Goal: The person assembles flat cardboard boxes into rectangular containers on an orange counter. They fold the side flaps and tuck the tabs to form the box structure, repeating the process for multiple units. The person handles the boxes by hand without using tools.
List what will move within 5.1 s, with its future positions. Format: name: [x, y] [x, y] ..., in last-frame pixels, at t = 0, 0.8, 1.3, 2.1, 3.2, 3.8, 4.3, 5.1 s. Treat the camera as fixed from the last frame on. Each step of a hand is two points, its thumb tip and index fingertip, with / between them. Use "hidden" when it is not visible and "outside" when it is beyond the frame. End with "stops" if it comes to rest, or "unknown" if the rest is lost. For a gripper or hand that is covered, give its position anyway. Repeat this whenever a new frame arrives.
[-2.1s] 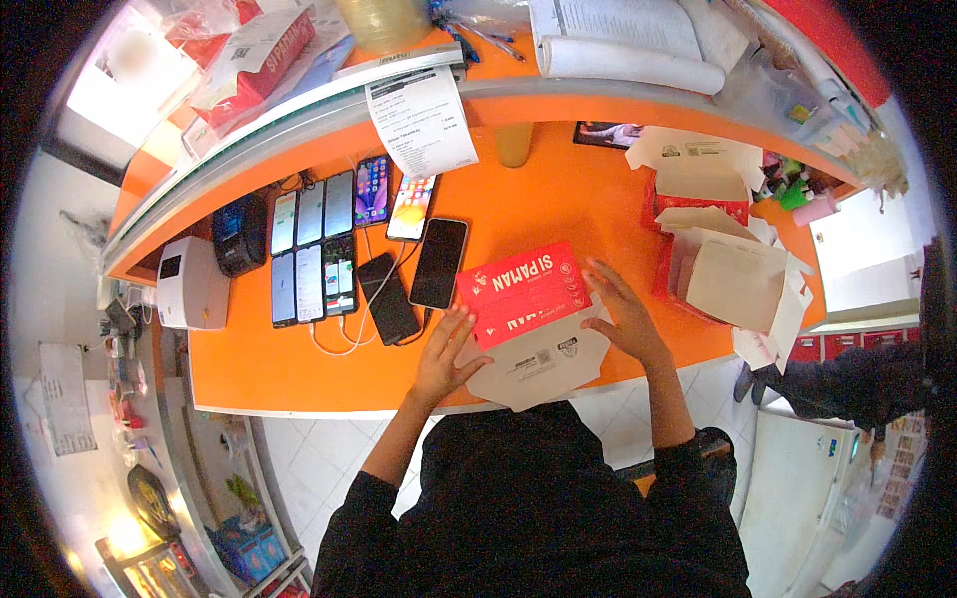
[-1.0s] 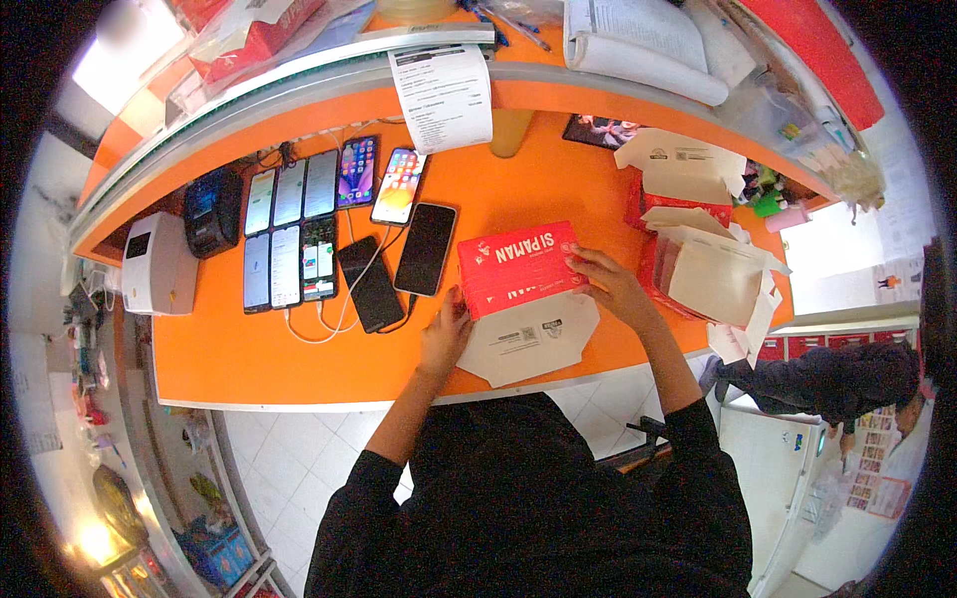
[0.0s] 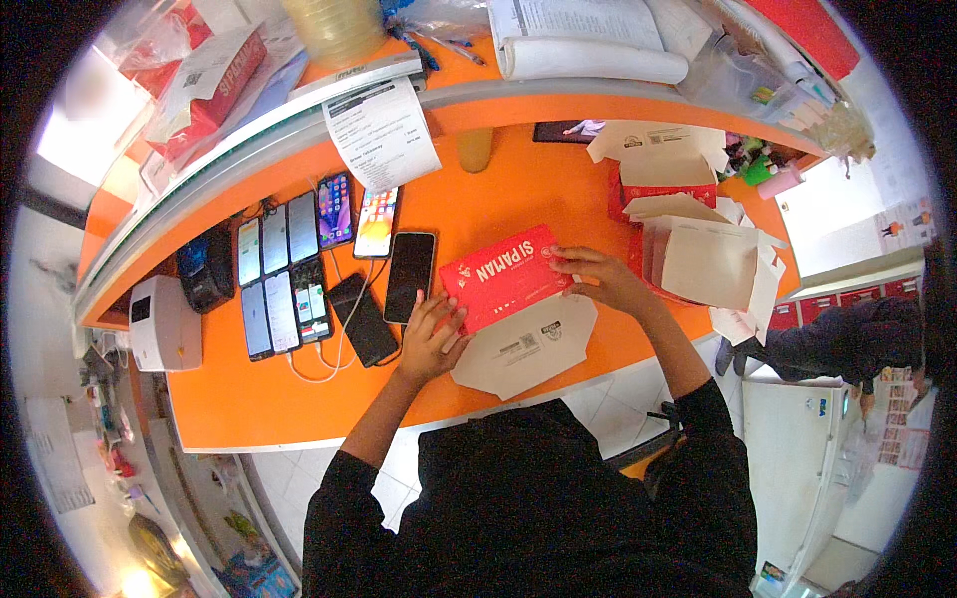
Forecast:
red SI PAMAN cardboard box stack: [511, 299] [533, 282] [528, 269] [521, 265] [529, 277] [503, 290] [477, 308] [448, 328]
red SI PAMAN cardboard box: [662, 166] [662, 166] [662, 166] [662, 166] [662, 166] [665, 167] [628, 216] [611, 291]
left hand: [468, 339]/[464, 311] [506, 357]/[510, 307] [517, 329]/[526, 282] [492, 321]/[503, 304] [524, 239]/[501, 201] [502, 256]/[490, 218] [481, 276]/[473, 236] [466, 291]/[465, 253]
right hand: [567, 294]/[552, 266] [573, 279]/[561, 266] [558, 297]/[523, 290] [516, 323]/[517, 313] [558, 267]/[530, 267] [632, 189]/[630, 178] [614, 270]/[612, 265] [522, 364]/[524, 350]

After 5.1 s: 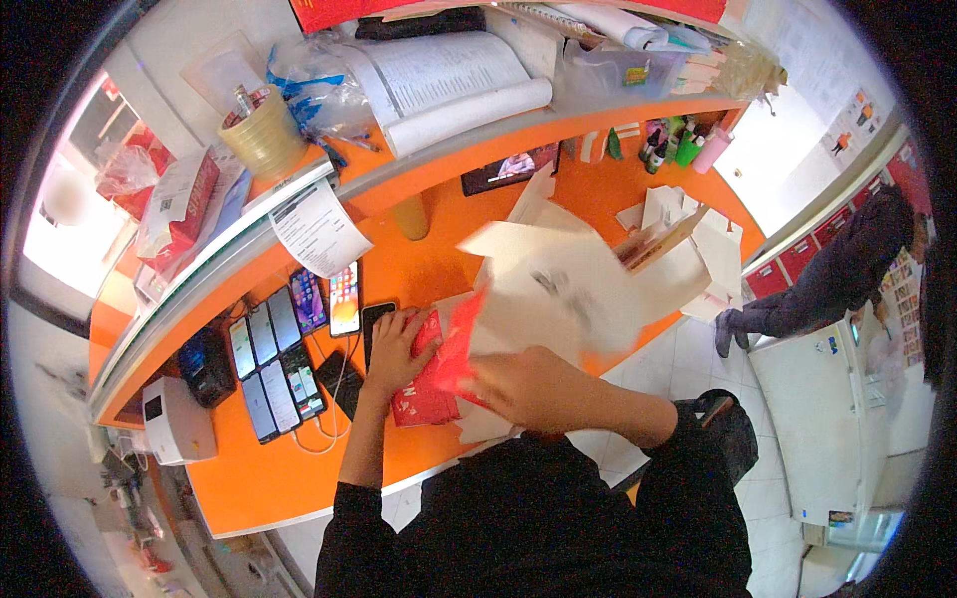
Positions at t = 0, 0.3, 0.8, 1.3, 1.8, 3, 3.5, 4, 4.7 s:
red SI PAMAN cardboard box: [531, 306] [497, 367] [493, 363] [483, 364] [474, 371] [485, 371] stops
left hand: [432, 345]/[422, 312] [437, 354]/[427, 320] [440, 350]/[427, 317] [441, 341]/[429, 315] [437, 324]/[424, 316] [452, 325]/[420, 314] [445, 321]/[421, 316] [443, 321]/[421, 319] unknown
right hand: [477, 392]/[479, 380] [486, 317]/[476, 328] [490, 313]/[481, 301] [481, 322]/[466, 308] [475, 330]/[449, 312] [482, 333]/[455, 317] [480, 335]/[451, 320] [481, 333]/[453, 326] [471, 337]/[448, 324]

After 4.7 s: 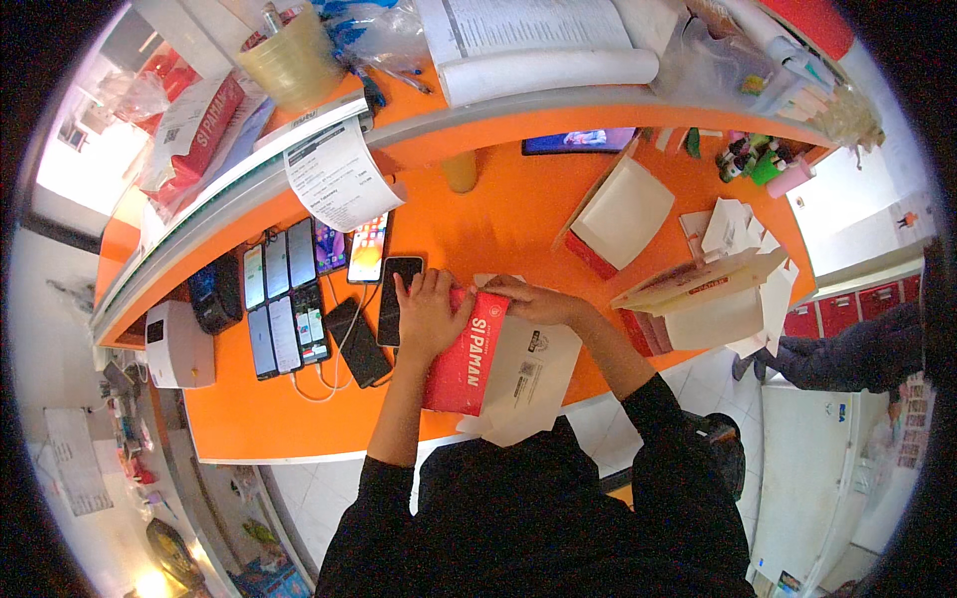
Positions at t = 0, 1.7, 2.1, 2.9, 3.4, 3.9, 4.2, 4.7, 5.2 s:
red SI PAMAN cardboard box stack: hidden [441, 372] [445, 362] [435, 356] [432, 356] [431, 354] [440, 351] [444, 349] [451, 343]
red SI PAMAN cardboard box: [502, 359] [496, 368] [497, 356] [492, 348] [489, 351] [486, 347] [494, 343] [496, 344] [501, 348]
right hand: [498, 312]/[477, 292] [504, 334]/[489, 315] [502, 312]/[489, 294] [507, 268]/[495, 265] [497, 243]/[466, 262] [491, 239]/[463, 263] [487, 272]/[473, 280] [472, 289]/[480, 282] [464, 290]/[471, 281]

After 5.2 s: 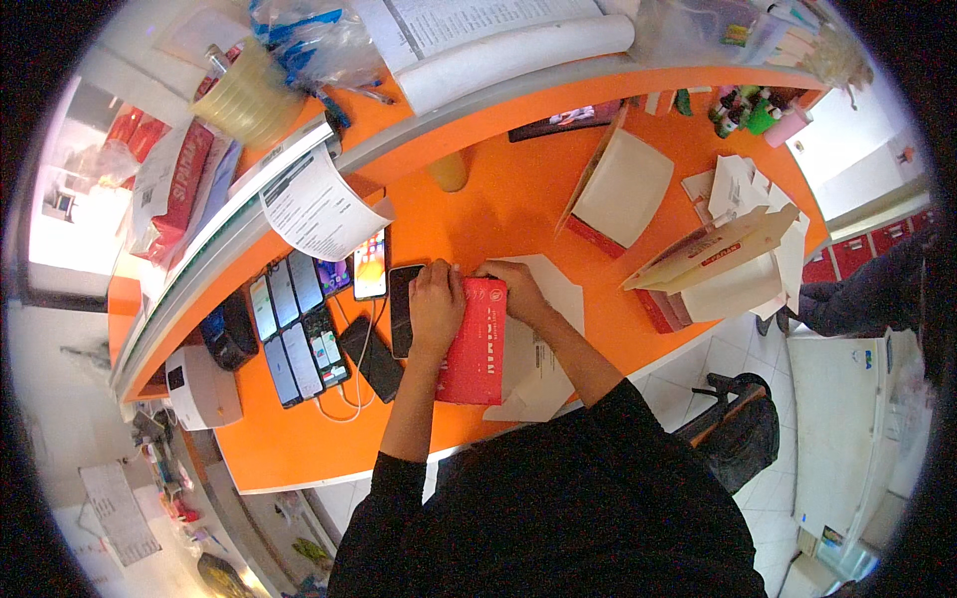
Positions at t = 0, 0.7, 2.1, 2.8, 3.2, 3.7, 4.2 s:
red SI PAMAN cardboard box stack: [467, 347] [488, 346] [497, 382] [499, 386] [493, 334] [499, 321] [504, 320]
left hand: [457, 268]/[448, 274] [456, 300]/[460, 290] [479, 415]/[464, 347] [476, 418]/[473, 345] [454, 329]/[434, 292] [533, 325]/[523, 273] [543, 327]/[546, 283]
right hand: [472, 291]/[477, 280] [492, 285]/[499, 280] [515, 350]/[498, 326] [519, 356]/[497, 335] [521, 277]/[519, 254] [552, 305]/[548, 277] [564, 308]/[554, 282]

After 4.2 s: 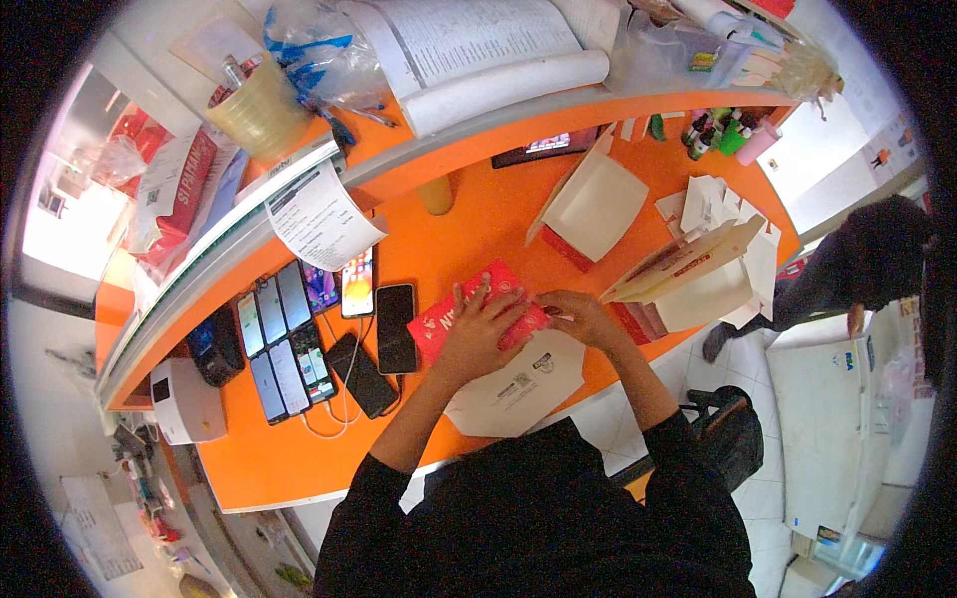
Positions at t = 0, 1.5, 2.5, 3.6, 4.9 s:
red SI PAMAN cardboard box stack: [487, 336] [477, 336] [481, 329] [502, 312] [510, 321]
left hand: [525, 341]/[527, 300] [437, 377]/[426, 345] [454, 370]/[419, 349] [476, 365]/[482, 329] [516, 372]/[503, 317]
right hand: [544, 323]/[535, 299] [541, 335]/[525, 302] [530, 327]/[537, 305] [506, 360]/[502, 337] [663, 326]/[677, 305]

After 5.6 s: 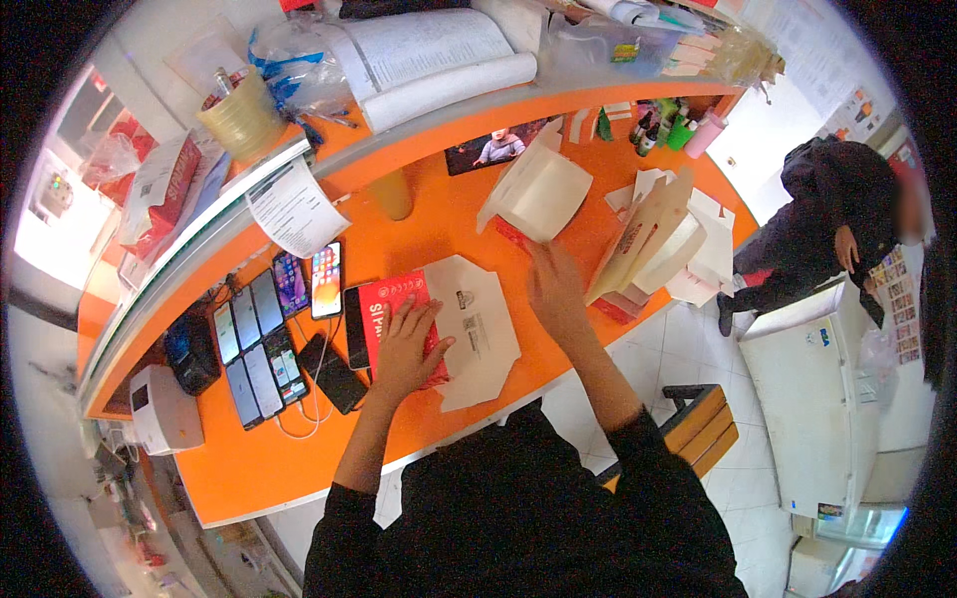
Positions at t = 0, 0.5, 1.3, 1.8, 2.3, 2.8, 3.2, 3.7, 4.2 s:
red SI PAMAN cardboard box stack: [422, 332] [423, 334] [416, 329] [406, 334] [400, 330] [394, 327] [404, 332] stops
red SI PAMAN cardboard box: [538, 194] [521, 218] [506, 211] [598, 365] [577, 325] [521, 343] [509, 333] [480, 337] [487, 329]
left hand: [450, 342]/[436, 304] [454, 341]/[440, 306] [422, 327]/[420, 308] [474, 397]/[442, 295] [528, 336]/[503, 292] [461, 347]/[461, 321] [375, 389]/[378, 384] outside/[227, 591] [418, 317]/[409, 285]
right hand: [536, 274]/[537, 248] [509, 257]/[509, 254] [467, 280]/[470, 266] [579, 345]/[563, 306] [520, 301]/[518, 255] [449, 371]/[451, 339] [476, 371]/[471, 357] [497, 308]/[500, 274] [494, 280]/[486, 268]

